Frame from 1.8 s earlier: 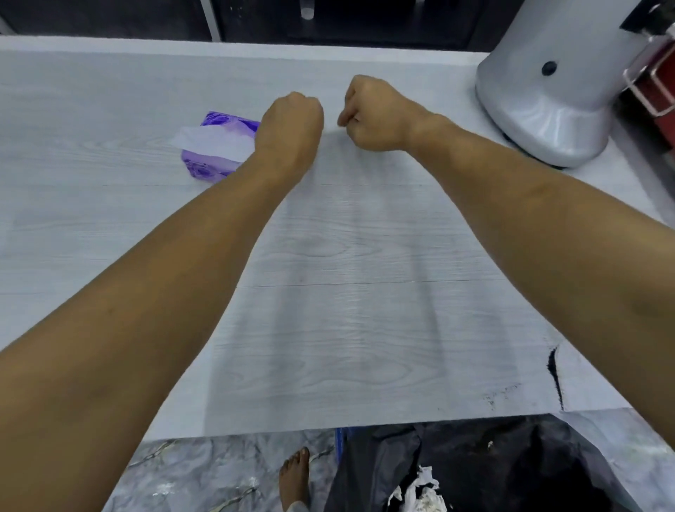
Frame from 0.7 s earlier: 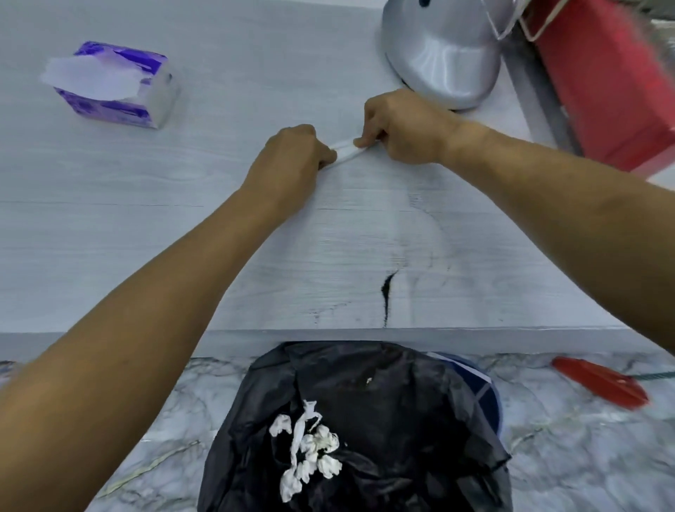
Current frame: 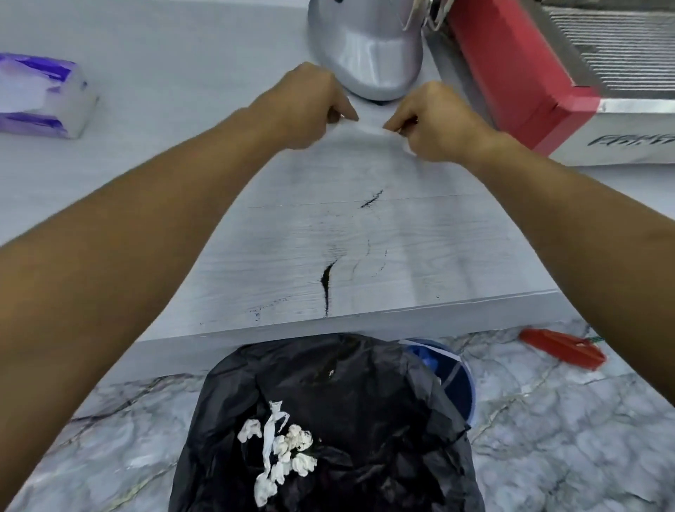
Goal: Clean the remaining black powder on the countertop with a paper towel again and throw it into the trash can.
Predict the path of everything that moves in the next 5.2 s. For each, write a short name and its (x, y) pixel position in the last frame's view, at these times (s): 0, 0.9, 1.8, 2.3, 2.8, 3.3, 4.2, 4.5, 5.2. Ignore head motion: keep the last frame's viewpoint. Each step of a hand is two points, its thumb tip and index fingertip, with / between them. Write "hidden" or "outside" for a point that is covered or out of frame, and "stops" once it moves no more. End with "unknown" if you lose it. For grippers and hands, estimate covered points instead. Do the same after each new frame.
folded white paper towel: (369, 127) (348, 227) (138, 238) (308, 263) (292, 163) (344, 271) (441, 243) (375, 256) (293, 195)
left hand: (318, 110)/(347, 110) (294, 215)/(332, 216) (89, 277)/(108, 249) (287, 338)/(301, 299) (243, 161)/(272, 152) (290, 261)/(325, 264) (412, 216)/(431, 221) (345, 226)/(365, 232) (247, 189)/(266, 186)
right hand: (414, 129)/(388, 126) (402, 223)/(368, 222) (165, 211)/(169, 218) (323, 229)/(311, 244) (347, 160)/(322, 164) (397, 271)/(370, 269) (475, 286)/(464, 257) (415, 301)/(399, 270) (351, 189)/(326, 190)

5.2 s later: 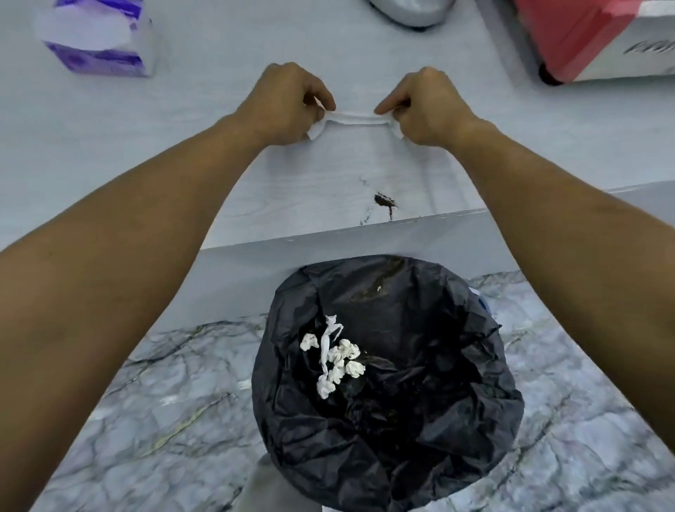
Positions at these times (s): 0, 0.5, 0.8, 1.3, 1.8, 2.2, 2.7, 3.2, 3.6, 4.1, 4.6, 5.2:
folded white paper towel: (354, 117) (308, 154) (340, 163) (357, 165) (361, 162) (367, 163) (365, 166) (371, 161) (339, 100) (370, 175) (387, 202) (394, 220)
left hand: (316, 112)/(330, 109) (268, 180)/(274, 163) (295, 175)/(309, 166) (306, 177)/(325, 165) (337, 163)/(334, 158) (331, 165)/(337, 157) (334, 164)/(346, 153) (348, 156)/(349, 153) (321, 94)/(326, 88) (350, 172)/(357, 166) (367, 202)/(377, 195) (360, 225)/(381, 219)
right hand: (407, 108)/(381, 112) (339, 145)/(340, 150) (386, 147)/(363, 155) (415, 143)/(383, 159) (412, 152)/(394, 161) (426, 155)/(394, 170) (415, 151)/(388, 171) (402, 149)/(385, 160) (373, 93)/(347, 98) (392, 164)/(385, 171) (419, 197)/(404, 204) (432, 213)/(405, 217)

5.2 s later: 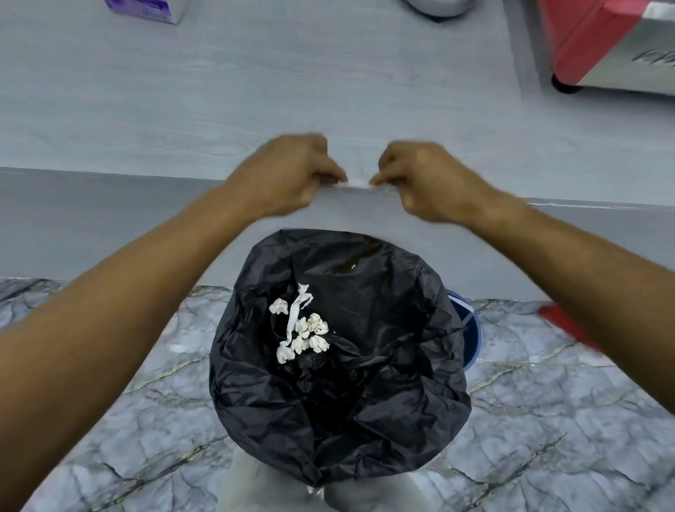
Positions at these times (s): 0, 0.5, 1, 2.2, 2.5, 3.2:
folded white paper towel: (359, 184) (361, 119) (363, 217) (363, 109) (347, 149) (344, 211)
left hand: (323, 180)/(345, 179) (339, 112)/(348, 112) (328, 210)/(352, 214) (339, 100)/(347, 100) (325, 148)/(326, 140) (316, 205)/(322, 203)
right hand: (398, 184)/(372, 185) (398, 121)/(380, 122) (404, 222)/(378, 225) (405, 102)/(382, 102) (391, 150)/(369, 144) (376, 217)/(372, 215)

